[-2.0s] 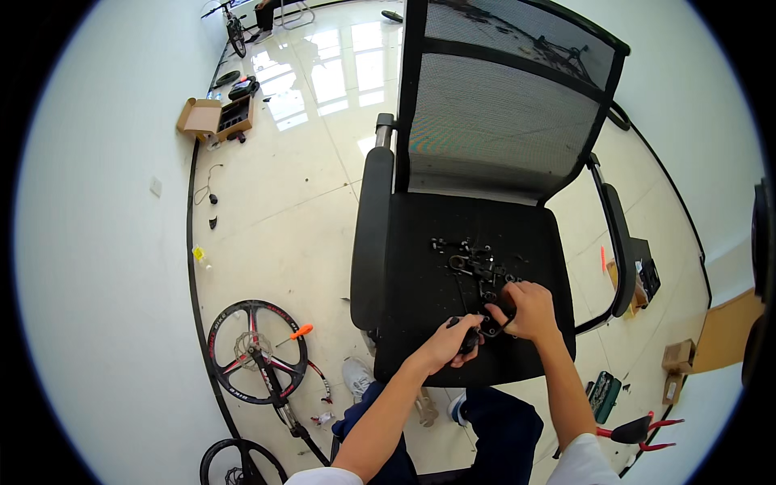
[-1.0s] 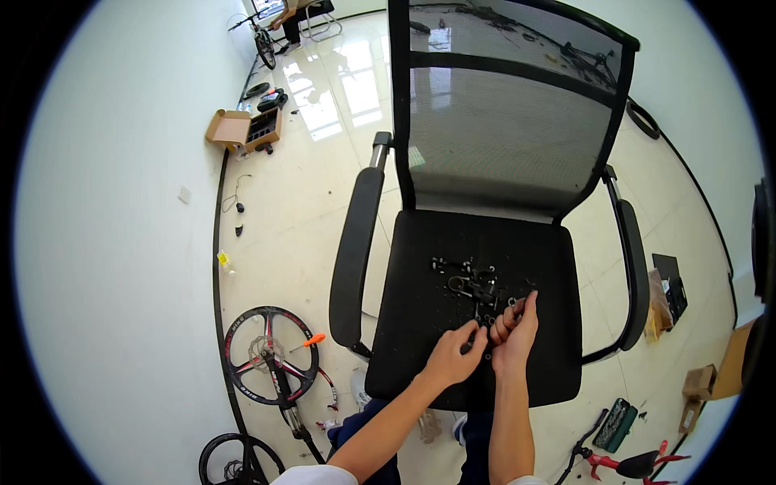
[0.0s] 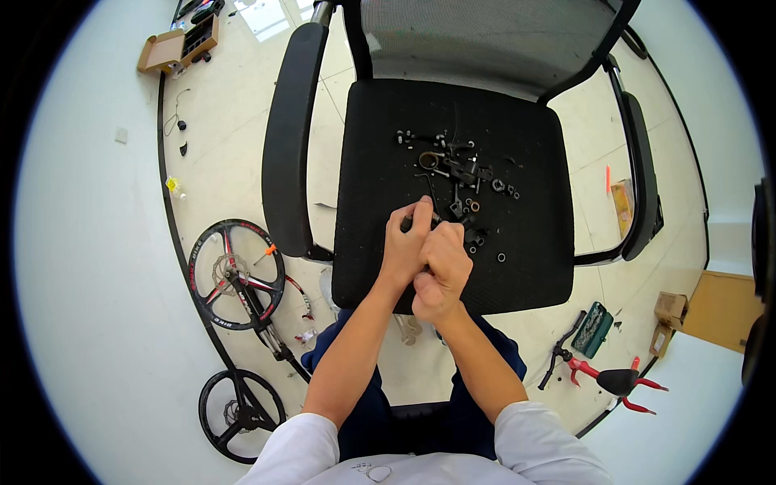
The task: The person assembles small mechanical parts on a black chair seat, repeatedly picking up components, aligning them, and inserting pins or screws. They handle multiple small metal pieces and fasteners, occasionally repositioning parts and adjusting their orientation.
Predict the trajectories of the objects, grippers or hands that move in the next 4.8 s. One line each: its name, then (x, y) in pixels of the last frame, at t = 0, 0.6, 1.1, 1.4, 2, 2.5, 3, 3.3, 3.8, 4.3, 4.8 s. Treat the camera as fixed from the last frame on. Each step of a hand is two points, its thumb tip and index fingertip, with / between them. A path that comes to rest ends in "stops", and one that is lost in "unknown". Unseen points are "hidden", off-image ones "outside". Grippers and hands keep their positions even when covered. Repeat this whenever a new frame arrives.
black bicycle brake caliper: (415, 223) (377, 201) (415, 231) (415, 224) (445, 283) (443, 255) (426, 230) (422, 245) (427, 234) (447, 251) (492, 321)
large black L-shaped hex key: (436, 223) (417, 214) (437, 214) (438, 208) (476, 288) (476, 253) (451, 235) (450, 228) (449, 215) (489, 250) (514, 324)
left hand: (431, 209)/(429, 212) (381, 168)/(386, 191) (428, 198)/(427, 207) (420, 189)/(430, 209) (468, 252)/(454, 294) (459, 243)/(450, 249) (433, 214)/(415, 223) (432, 223)/(427, 223) (424, 195)/(442, 233) (468, 239)/(461, 265) (504, 323)/(490, 304)
right hand: (410, 275)/(426, 269) (422, 260)/(427, 211) (443, 211)/(423, 234) (437, 209)/(435, 223) (484, 282)/(513, 266) (475, 273)/(501, 262) (444, 243)/(457, 261) (462, 219)/(468, 269) (444, 220)/(464, 227) (501, 272)/(523, 256) (509, 318)/(515, 330)

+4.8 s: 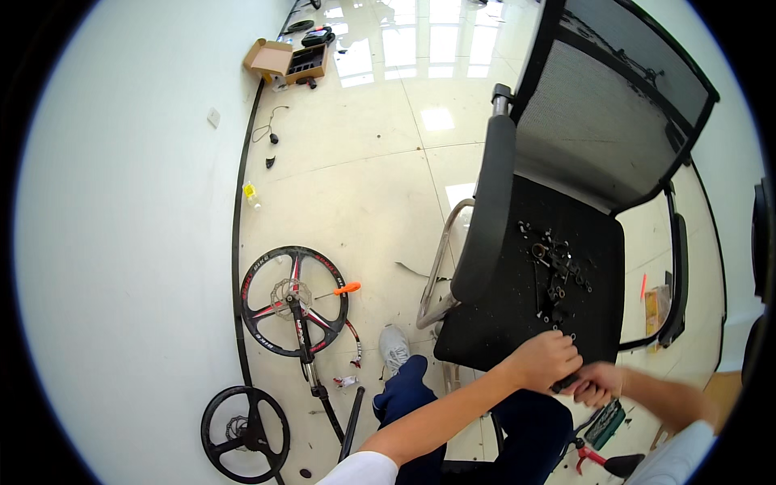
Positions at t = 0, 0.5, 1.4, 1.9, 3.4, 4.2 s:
black bicycle brake caliper: (563, 381) (553, 402) (540, 337) (525, 312) (512, 291) (507, 300)
large black L-shaped hex key: (581, 381) (587, 439) (565, 329) (551, 294) (528, 302) (550, 289)
left hand: (571, 383)/(564, 367) (563, 401)/(565, 385) (549, 304)/(547, 343) (532, 286)/(536, 310) (521, 260)/(517, 284) (527, 276)/(510, 298)
right hand: (568, 384)/(573, 393) (569, 406)/(571, 419) (569, 325)/(583, 317) (554, 284)/(540, 280) (515, 324)/(512, 318) (554, 286)/(545, 274)

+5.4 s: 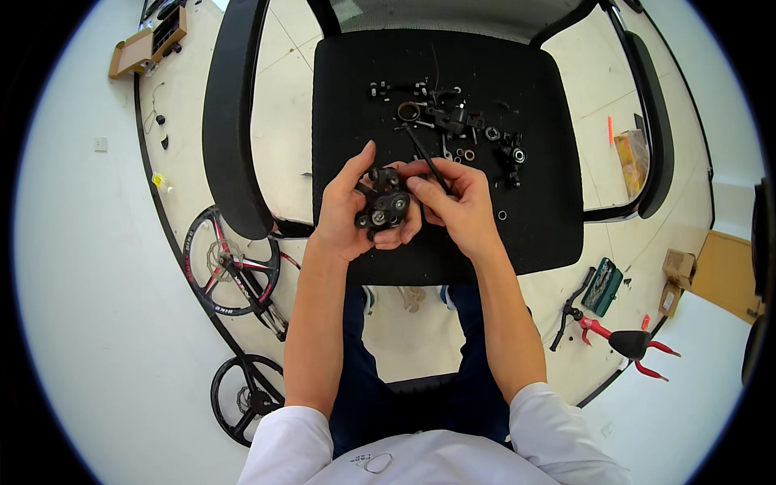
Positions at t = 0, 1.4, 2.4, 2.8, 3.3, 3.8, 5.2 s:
black bicycle brake caliper: (384, 202) (396, 191) (448, 238) (431, 201) (394, 197) (371, 182) (393, 210)
large black L-shaped hex key: (428, 160) (436, 192) (465, 163) (477, 152) (440, 154) (435, 160) (442, 201)
left hand: (364, 141)/(421, 183) (388, 160)/(406, 165) (468, 250)/(471, 226) (441, 186)/(446, 194) (386, 159)/(401, 174) (354, 142)/(372, 154) (406, 159)/(417, 201)
right hand: (409, 182)/(402, 172) (459, 143)/(458, 170) (455, 159)/(461, 180) (464, 150)/(461, 175) (456, 143)/(442, 139) (461, 140)/(453, 141) (462, 159)/(461, 144)

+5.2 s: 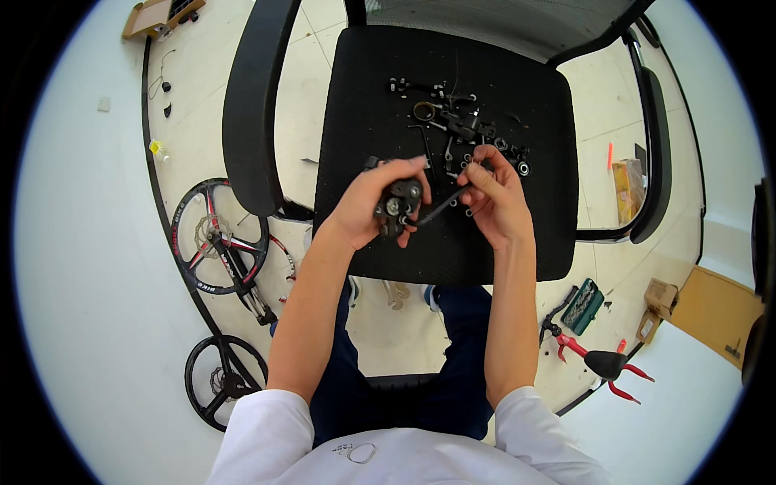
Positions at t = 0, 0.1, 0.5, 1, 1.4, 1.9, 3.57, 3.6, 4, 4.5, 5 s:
black bicycle brake caliper: (398, 205) (414, 209) (368, 163) (425, 204) (402, 171) (376, 156) (401, 166) (399, 165) (390, 164) (388, 173) (386, 172)
large black L-shaped hex key: (445, 202) (450, 193) (394, 206) (459, 174) (447, 161) (436, 191) (432, 177) (434, 175) (414, 187) (413, 195) (413, 194)
left hand: (417, 157)/(422, 199) (435, 172)/(428, 210) (354, 118)/(375, 143) (443, 165)/(445, 197) (423, 164)/(419, 176) (388, 149)/(392, 169) (419, 162)/(410, 171) (419, 161)/(410, 170) (408, 150)/(401, 167) (403, 151)/(400, 173) (402, 150)/(398, 173)
right hand: (470, 164)/(470, 151) (470, 160)/(464, 149) (407, 265)/(394, 245) (469, 170)/(466, 141) (438, 182)/(441, 168) (428, 181)/(427, 162) (422, 199)/(420, 195) (422, 199)/(421, 194) (413, 197)/(411, 193) (409, 202)/(412, 195) (406, 199)/(410, 195)

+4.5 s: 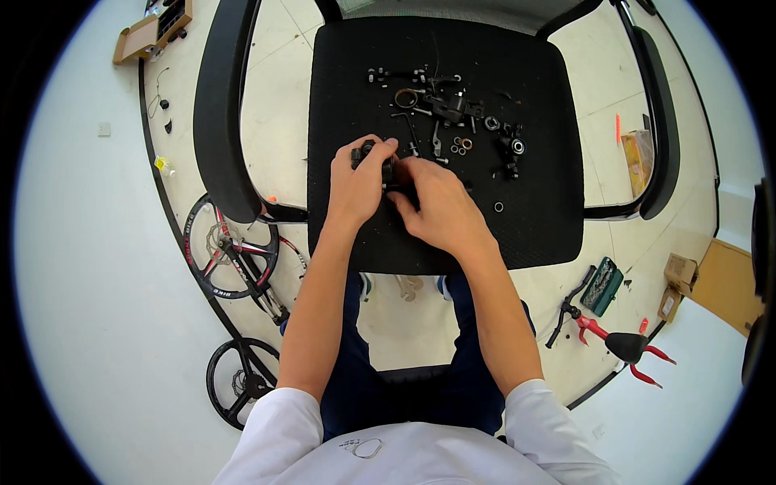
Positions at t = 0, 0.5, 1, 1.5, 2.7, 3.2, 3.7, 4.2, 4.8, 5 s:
left hand: (390, 141)/(391, 164) (389, 141)/(389, 164) (387, 139)/(389, 164) (373, 133)/(385, 151) (358, 129)/(381, 143) (356, 126)/(383, 140) (362, 129)/(384, 144) stops
right hand: (402, 193)/(405, 185) (398, 190)/(403, 185) (401, 187)/(409, 182) (385, 184)/(394, 179) (386, 182)/(395, 176) (389, 183)/(397, 172) stops

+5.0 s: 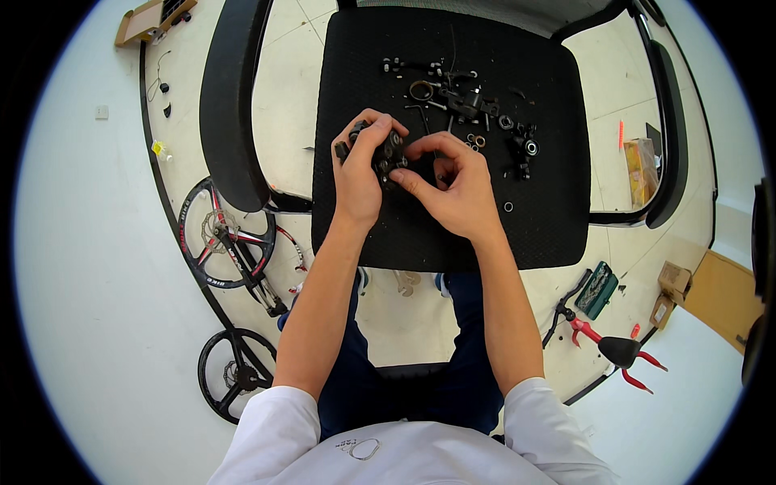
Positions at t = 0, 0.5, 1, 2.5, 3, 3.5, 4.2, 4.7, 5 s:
left hand: (381, 117)/(402, 134) (377, 121)/(397, 134) (385, 122)/(401, 138) (384, 123)/(402, 138) (376, 113)/(410, 141) (377, 114)/(408, 144) (355, 105)/(398, 134) stops

